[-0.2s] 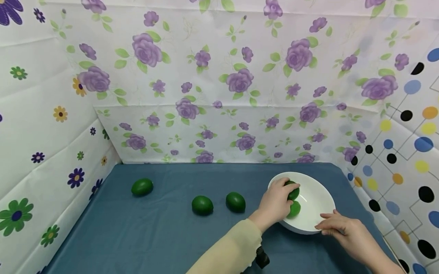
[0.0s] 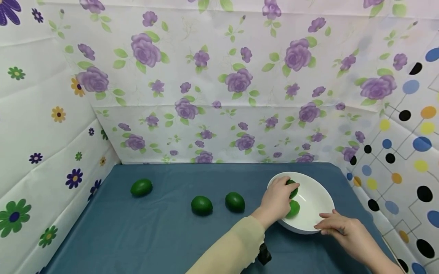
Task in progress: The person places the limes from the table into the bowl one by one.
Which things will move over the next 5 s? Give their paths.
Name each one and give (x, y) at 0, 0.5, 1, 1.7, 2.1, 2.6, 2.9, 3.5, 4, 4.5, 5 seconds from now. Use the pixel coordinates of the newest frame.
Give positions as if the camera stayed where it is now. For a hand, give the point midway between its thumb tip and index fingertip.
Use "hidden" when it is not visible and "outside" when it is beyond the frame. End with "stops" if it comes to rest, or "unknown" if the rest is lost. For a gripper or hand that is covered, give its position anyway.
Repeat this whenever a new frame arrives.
dark green lime: (290, 189) (289, 190) (289, 194) (288, 195) (288, 195) (287, 195) stops
left hand: (291, 190) (288, 191) (286, 193) (285, 193) (285, 192) (286, 191) (280, 188) (252, 188) (216, 194) (183, 195) (165, 186)

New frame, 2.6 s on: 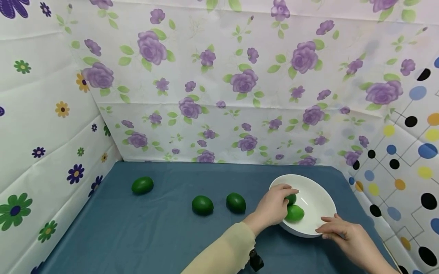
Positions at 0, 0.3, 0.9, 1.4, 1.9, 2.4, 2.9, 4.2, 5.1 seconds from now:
left hand: (288, 194) (283, 190) (255, 189) (218, 194) (185, 194) (167, 184) (148, 184) stops

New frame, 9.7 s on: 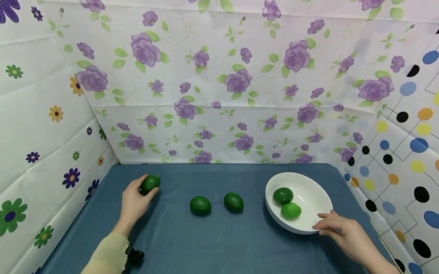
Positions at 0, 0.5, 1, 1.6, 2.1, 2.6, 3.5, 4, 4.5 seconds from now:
dark green lime: (150, 184) (159, 185) (165, 183) (174, 184) (196, 184) (232, 192) (285, 204) (295, 199) (307, 196)
left hand: (151, 180) (160, 181) (167, 181) (175, 180) (198, 181) (233, 188) (284, 199) (295, 194) (305, 192)

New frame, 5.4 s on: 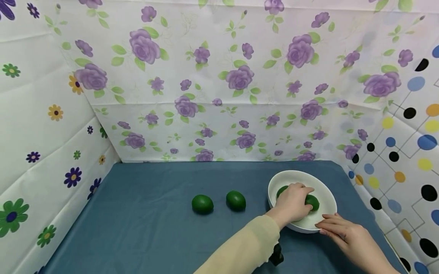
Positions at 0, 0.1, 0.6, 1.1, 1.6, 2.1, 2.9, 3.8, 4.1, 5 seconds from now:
left hand: (309, 196) (309, 196) (312, 197) (307, 195) (298, 192) (281, 197) (250, 201) (234, 203) (226, 203) (203, 193)

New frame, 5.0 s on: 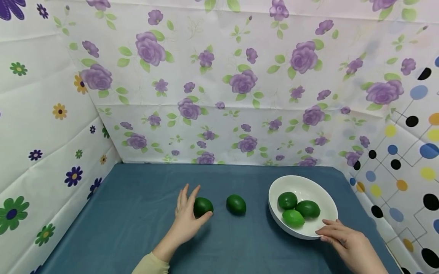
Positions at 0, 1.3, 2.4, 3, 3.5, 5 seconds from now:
dark green lime: (202, 207) (204, 207) (204, 208) (203, 208) (202, 206) (211, 202)
left hand: (204, 196) (209, 198) (209, 203) (207, 205) (205, 202) (212, 197)

